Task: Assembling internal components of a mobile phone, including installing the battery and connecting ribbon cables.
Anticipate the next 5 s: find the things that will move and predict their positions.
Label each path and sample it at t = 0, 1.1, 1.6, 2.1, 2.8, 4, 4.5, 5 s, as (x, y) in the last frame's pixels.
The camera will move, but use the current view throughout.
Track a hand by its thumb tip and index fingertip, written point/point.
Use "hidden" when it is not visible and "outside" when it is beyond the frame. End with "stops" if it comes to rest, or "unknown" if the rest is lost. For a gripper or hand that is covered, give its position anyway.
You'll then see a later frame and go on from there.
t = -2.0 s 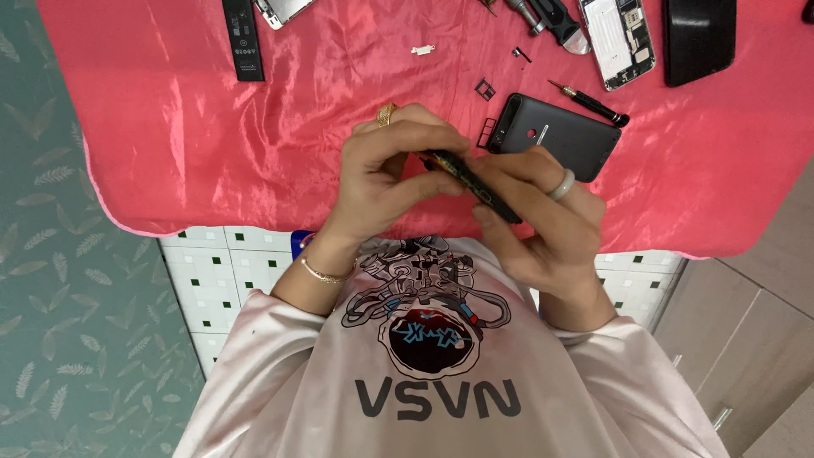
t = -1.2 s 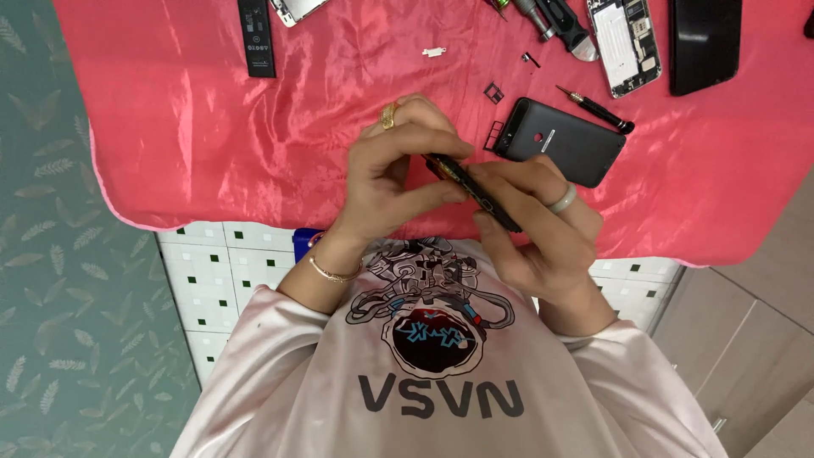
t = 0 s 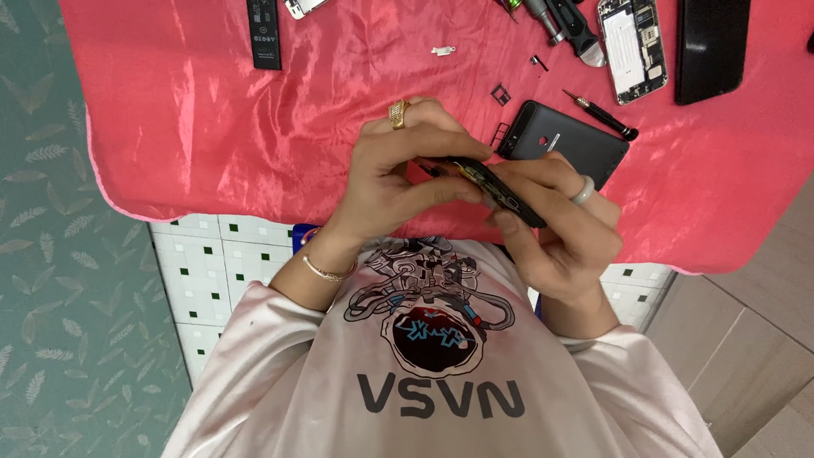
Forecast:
opened phone with yellow-edged battery: (486, 187) (479, 179) (474, 166) (485, 144) (477, 91) (520, 149) (520, 152) (511, 154)
left hand: (486, 187)/(486, 151) (487, 181)/(479, 150) (493, 161)/(481, 141) (498, 127)/(487, 98) (465, 106)/(454, 73) (466, 151)/(479, 142) (464, 152)/(474, 152) (469, 150)/(470, 149)
right hand: (502, 209)/(504, 177) (499, 200)/(501, 175) (505, 170)/(498, 157) (536, 137)/(521, 125) (496, 167)/(539, 132) (498, 207)/(510, 190) (491, 207)/(505, 192) (492, 209)/(505, 201)

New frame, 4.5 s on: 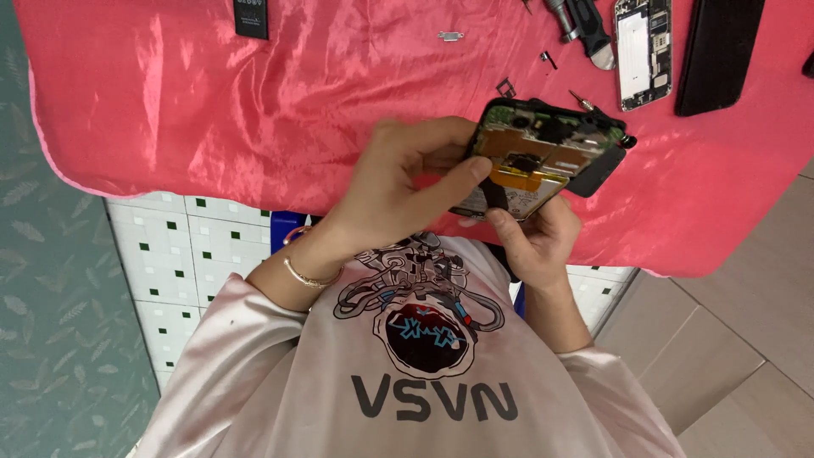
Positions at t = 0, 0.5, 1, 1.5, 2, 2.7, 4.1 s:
opened phone with yellow-edged battery: (532, 163) (520, 163) (438, 165) (405, 167) (409, 161) (460, 128) (477, 148)
left hand: (482, 164)/(493, 166) (486, 162)/(487, 161) (431, 155)/(421, 167) (409, 152)/(393, 168) (416, 152)/(406, 164) (457, 109)/(459, 113) (474, 126)/(453, 148)
right hand: (490, 212)/(505, 197) (489, 213)/(503, 206) (433, 211)/(447, 209) (415, 207)/(410, 191) (422, 206)/(417, 182) (450, 191)/(452, 170) (494, 144)/(489, 136)

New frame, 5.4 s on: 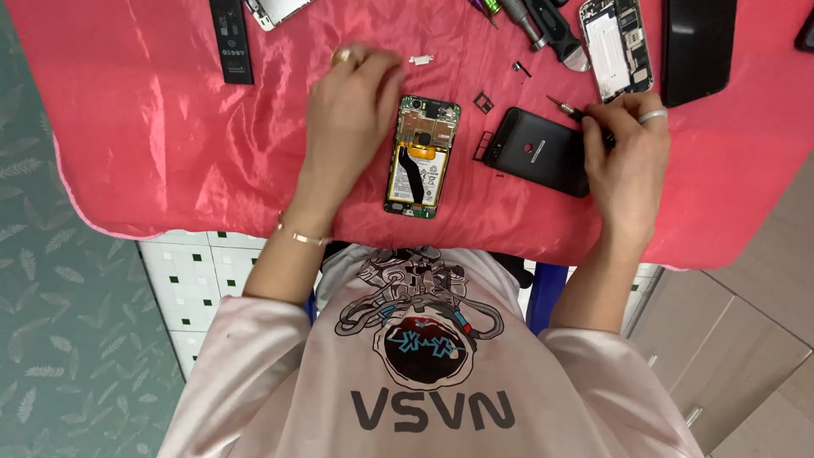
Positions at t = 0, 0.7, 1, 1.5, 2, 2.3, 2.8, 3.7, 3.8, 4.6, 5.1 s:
black precision screwdriver: (582, 118) (591, 100) (545, 104) (528, 102) (518, 122) (520, 92) (464, 81) (460, 155) (458, 161) (465, 142) (491, 133)
small silver metal bracket: (421, 59) (404, 121) (404, 139) (399, 142) (384, 146) (376, 152) (378, 152) (383, 151) (396, 154) (398, 153) (403, 143)
left hand: (403, 76)/(398, 65) (389, 125)/(397, 117) (402, 140)/(403, 138) (395, 138)/(395, 138) (370, 147)/(398, 137) (359, 153)/(390, 141) (348, 163)/(365, 146) (371, 158)/(386, 142) (393, 160)/(397, 139) (397, 159)/(400, 146) (399, 144)/(402, 142)
right hand: (591, 116)/(587, 108) (597, 108)/(591, 96) (543, 104)/(536, 88) (514, 109)/(512, 86) (493, 116)/(487, 107) (493, 86)/(487, 84) (459, 82)/(451, 68) (429, 162)/(430, 162) (421, 167)/(424, 166) (428, 145)/(428, 145) (459, 136)/(461, 142)

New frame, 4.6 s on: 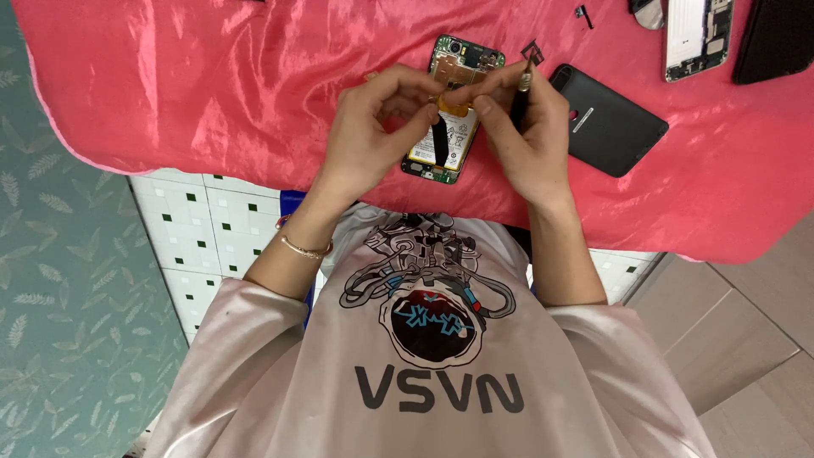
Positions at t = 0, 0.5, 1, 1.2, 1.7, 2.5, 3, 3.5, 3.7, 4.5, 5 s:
black precision screwdriver: (521, 97) (551, 89) (547, 92) (545, 91) (544, 88) (545, 89) (537, 105) (493, 122) (494, 123) (531, 118) (574, 135)
small silver metal bracket: (436, 102) (440, 90) (444, 84) (444, 83) (443, 85) (444, 86) (442, 89) hidden hidden hidden hidden
left hand: (436, 109)/(442, 93) (437, 91)/(440, 90) (441, 84)/(440, 85) (438, 82)/(439, 83) (438, 84)/(440, 87) (437, 76)/(435, 84) (425, 91)/(421, 85) (445, 124)/(438, 86) (443, 125)/(439, 85) (473, 147)/(478, 131) (494, 155)/(511, 156)
right hand: (477, 95)/(478, 95) (513, 89)/(515, 96) (509, 93)/(512, 103) (508, 94)/(511, 104) (506, 93)/(511, 103) (507, 94)/(511, 104) (503, 101)/(503, 107) (476, 114)/(471, 103) (474, 113)/(473, 106) (496, 136)/(493, 134) (513, 157)/(512, 151)

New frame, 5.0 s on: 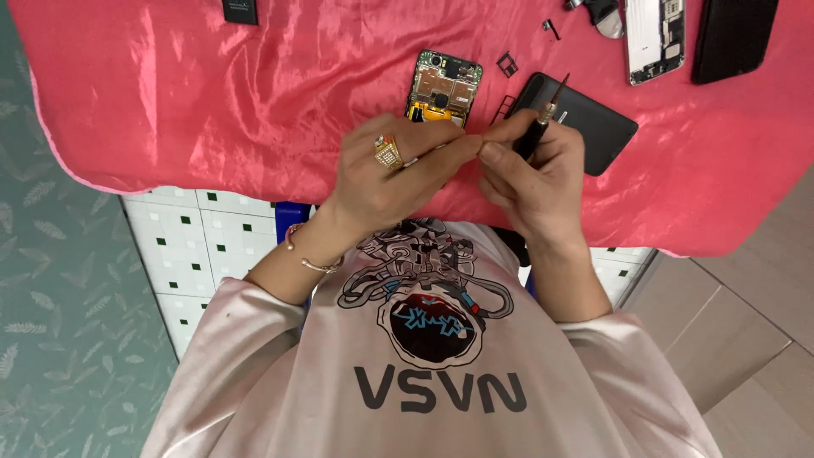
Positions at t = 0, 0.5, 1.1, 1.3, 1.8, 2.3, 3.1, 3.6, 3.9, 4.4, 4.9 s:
opened phone with yellow-edged battery: (440, 102) (440, 102) (440, 102) (440, 102) (440, 102) (440, 102) (443, 118) (461, 87) (452, 89) (451, 101) (451, 97)
black precision screwdriver: (538, 127) (525, 184) (517, 189) (518, 186) hidden hidden (526, 141) (514, 116) (495, 119) (483, 121) (475, 124)
left hand: (463, 144)/(479, 144) (464, 157)/(463, 149) (471, 162)/(475, 155) (474, 161)/(482, 152) (493, 164)/(500, 160) (470, 140)/(475, 130) (456, 103)/(423, 105) (474, 83)/(467, 60) (445, 72)/(453, 66) (441, 94)/(445, 78) (443, 107)/(443, 80)
right hand: (485, 151)/(484, 146) (495, 183)/(496, 147) (504, 185)/(493, 162) (520, 185)/(508, 170) (536, 192)/(516, 159) (526, 168)/(512, 133) (502, 129)/(497, 94) (489, 109)/(478, 79) (473, 107)/(460, 82) (463, 110)/(447, 89) (457, 114)/(440, 98)

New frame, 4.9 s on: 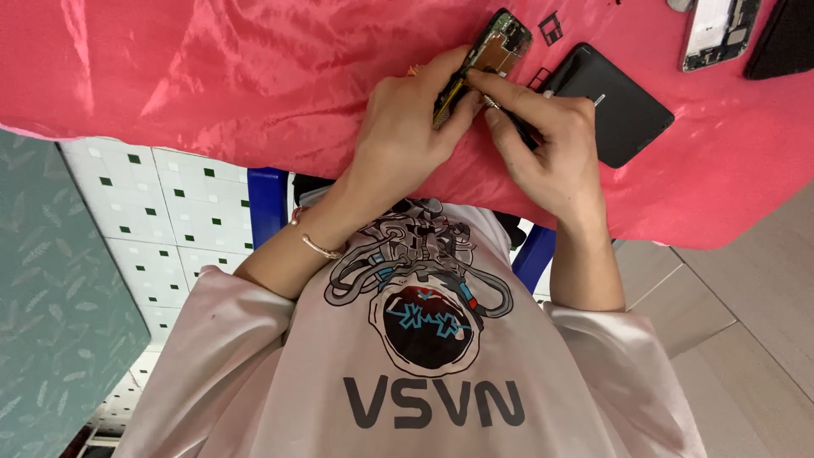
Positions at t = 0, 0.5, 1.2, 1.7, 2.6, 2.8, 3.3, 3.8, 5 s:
opened phone with yellow-edged battery: (481, 74) (485, 75) (487, 77) (489, 77) (494, 76) (496, 77) (498, 74) (497, 77) (504, 75)
black precision screwdriver: (514, 121) (517, 123) (525, 122) (528, 122) (531, 114) (538, 124) (548, 125) (551, 128) (557, 131)
left hand: (475, 92)/(478, 54) (476, 97)/(477, 54) (477, 97)/(476, 55) (479, 98)/(476, 53) (484, 98)/(484, 53) (485, 100)/(484, 56) (489, 99)/(489, 53) (489, 103)/(489, 57) (493, 104)/(499, 59)
right hand: (492, 105)/(473, 81) (500, 117)/(498, 83) (510, 122)/(520, 105) (529, 118)/(522, 108) (515, 112)/(530, 107) (521, 118)/(537, 108) (523, 122)/(539, 105) (522, 127)/(544, 103) (530, 124)/(545, 107)

